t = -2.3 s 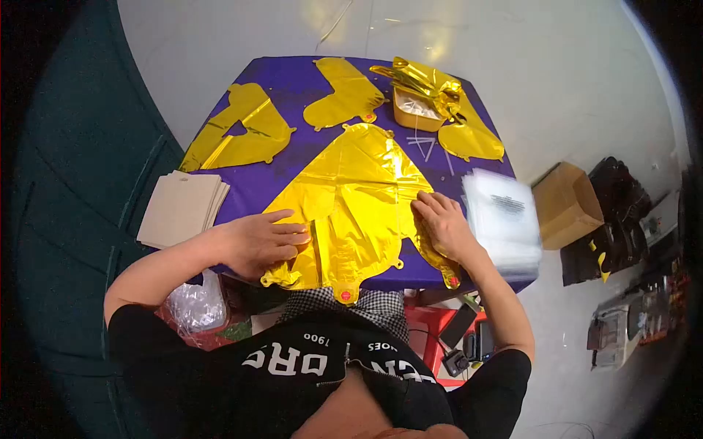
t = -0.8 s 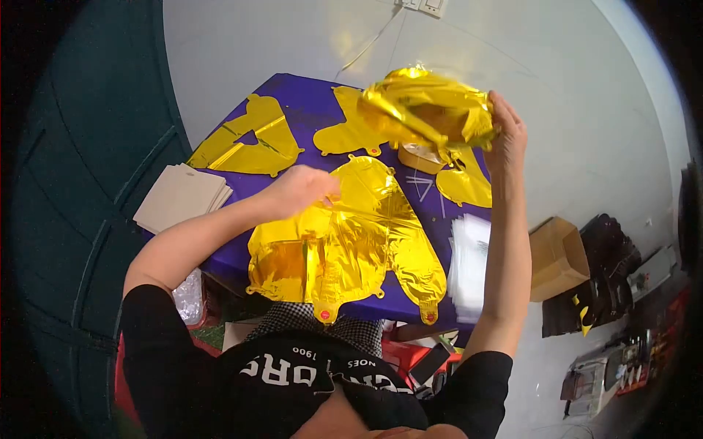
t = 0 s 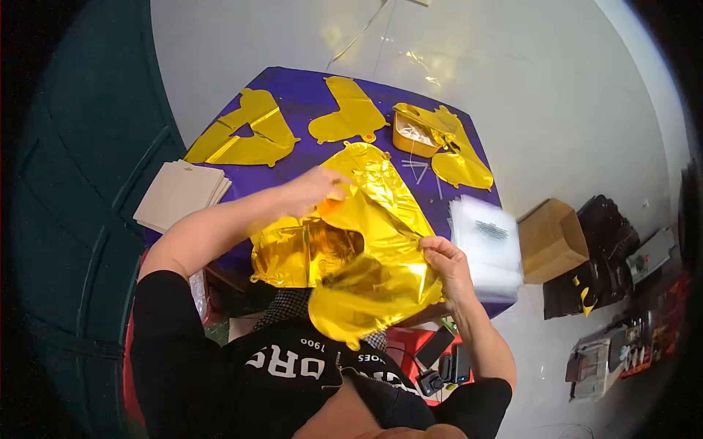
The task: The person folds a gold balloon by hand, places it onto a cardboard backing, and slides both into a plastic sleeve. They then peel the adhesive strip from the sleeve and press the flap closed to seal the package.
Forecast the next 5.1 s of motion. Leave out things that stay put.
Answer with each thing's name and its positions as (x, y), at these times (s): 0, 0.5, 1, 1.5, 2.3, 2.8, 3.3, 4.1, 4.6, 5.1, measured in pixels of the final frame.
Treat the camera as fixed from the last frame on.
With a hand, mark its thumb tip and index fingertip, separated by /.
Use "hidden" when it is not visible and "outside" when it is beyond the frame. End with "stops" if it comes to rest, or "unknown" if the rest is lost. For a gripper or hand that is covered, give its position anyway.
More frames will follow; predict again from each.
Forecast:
curved gold foil letter balloon: (376, 252) (344, 224) (340, 224) (346, 234) (347, 241) (344, 235) stops
left hand: (344, 199)/(352, 190) (329, 177)/(329, 176) (326, 162)/(326, 164) (323, 169)/(327, 154) (321, 209)/(320, 180) (358, 227)/(361, 193) (351, 212)/(346, 179) (352, 246)/(364, 205) (351, 235)/(355, 196) (356, 241)/(360, 200)
right hand: (424, 252)/(420, 244) (400, 253)/(393, 245) (420, 252)/(416, 238) (415, 263)/(418, 245) (414, 285)/(423, 255) (409, 279)/(416, 251) (409, 278)/(416, 251) (411, 278)/(416, 251) (411, 278)/(416, 251) (413, 284)/(419, 256)

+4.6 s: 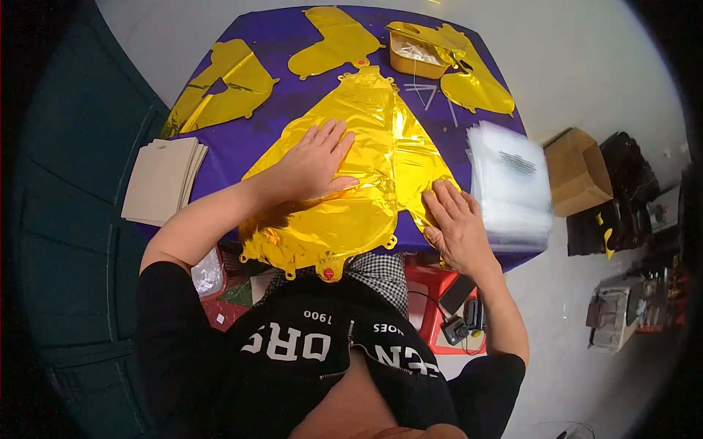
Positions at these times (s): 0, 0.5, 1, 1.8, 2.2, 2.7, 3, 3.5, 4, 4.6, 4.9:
right hand: (425, 228)/(430, 194) (428, 235)/(434, 200) (429, 235)/(434, 201) (376, 227)/(381, 178) (344, 241)/(357, 184) (342, 238)/(347, 188) (340, 236)/(347, 189) (336, 239)/(349, 189) stops

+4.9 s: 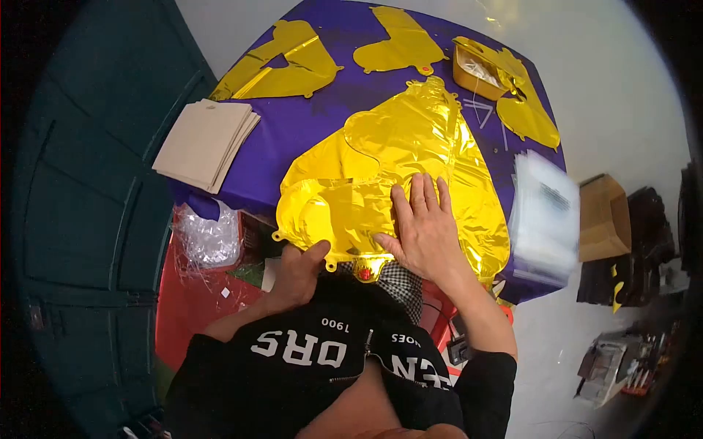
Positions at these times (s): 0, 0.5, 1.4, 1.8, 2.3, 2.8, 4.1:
curved gold foil letter balloon: (382, 178) (385, 172) (393, 171) (400, 171) (397, 168) (396, 174) (401, 169)
left hand: (326, 244)/(328, 223) (351, 239)/(347, 226) (363, 247)/(361, 216) (377, 255)/(392, 224) (376, 221)/(390, 210) (381, 231)/(390, 212) (314, 156)/(302, 152)

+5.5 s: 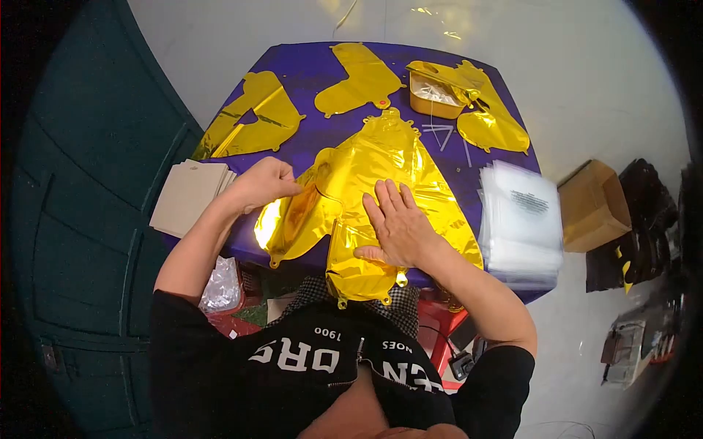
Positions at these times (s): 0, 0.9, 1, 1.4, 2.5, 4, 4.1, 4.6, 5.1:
large gold foil letter balloon: (371, 198) (389, 200) (386, 201) (385, 205) (385, 216) (400, 214) (400, 212) (377, 209) (379, 208)
left hand: (298, 191)/(281, 193) (340, 188)/(354, 161) (347, 202)/(357, 165) (365, 217)/(373, 173) (367, 231)/(376, 178) (364, 235)/(376, 178) (364, 235)/(375, 178) (363, 235)/(374, 178) (351, 224)/(373, 178)

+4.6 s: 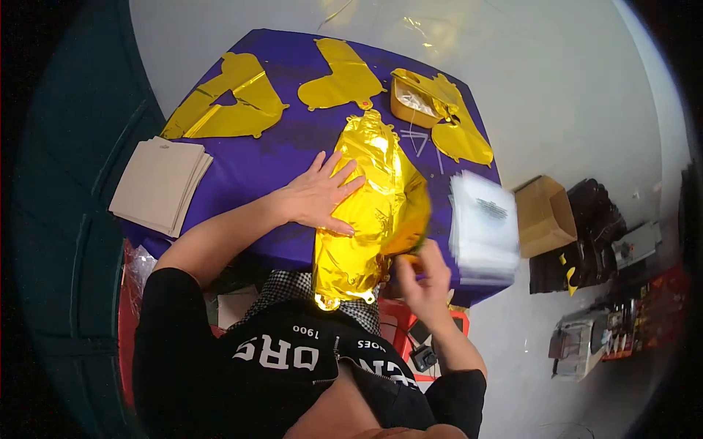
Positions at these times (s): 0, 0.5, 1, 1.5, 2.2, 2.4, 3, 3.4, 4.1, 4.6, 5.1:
large gold foil letter balloon: (366, 206) (362, 206) (357, 207) (359, 205) (348, 210) (348, 211) (355, 212) stops
left hand: (345, 231)/(360, 177) (333, 219)/(358, 176) (330, 210)/(358, 175) (332, 210)/(357, 176) (338, 215)/(359, 175) (340, 217)/(358, 176) (342, 219)/(360, 176) (340, 216)/(359, 176) (331, 218)/(362, 177) (335, 217)/(357, 176) (339, 217)/(355, 177)
right hand: (401, 262)/(405, 249) (409, 219)/(411, 198) (376, 221)/(386, 186) (376, 181)/(388, 151) (381, 228)/(370, 202) (388, 240)/(377, 209) (384, 253)/(378, 238) (382, 223)/(377, 202) (378, 191)/(378, 187) (407, 184)/(410, 161) (383, 208)/(395, 179)

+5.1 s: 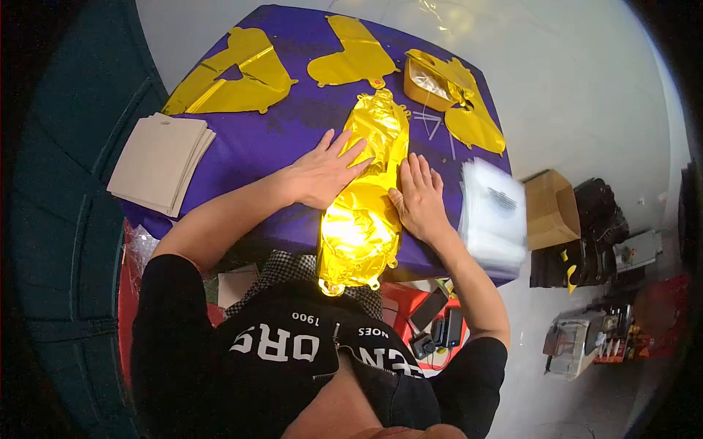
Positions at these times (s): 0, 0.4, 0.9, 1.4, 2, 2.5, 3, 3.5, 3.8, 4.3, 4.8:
large gold foil letter balloon: (365, 192) (365, 192) (365, 192) (368, 195) (370, 187) (373, 170) (362, 198) (348, 205) (353, 186) (356, 167) (356, 165)
left hand: (346, 198)/(364, 157) (338, 187)/(367, 157) (326, 163)/(352, 145) (308, 203)/(340, 197) (305, 205)/(340, 194) (328, 207)/(342, 197) (311, 231)/(325, 226) (300, 236)/(310, 231) (305, 225)/(302, 221) (313, 198)/(304, 195) (345, 223)/(357, 172)
right hand: (392, 191)/(407, 161) (379, 207)/(387, 173) (370, 216)/(381, 175) (401, 230)/(405, 184) (382, 253)/(372, 235) (390, 206)/(392, 209) (402, 259)/(405, 239) (385, 259)/(380, 249) (385, 248)/(387, 243) (385, 225)/(393, 227) (379, 219)/(394, 216)

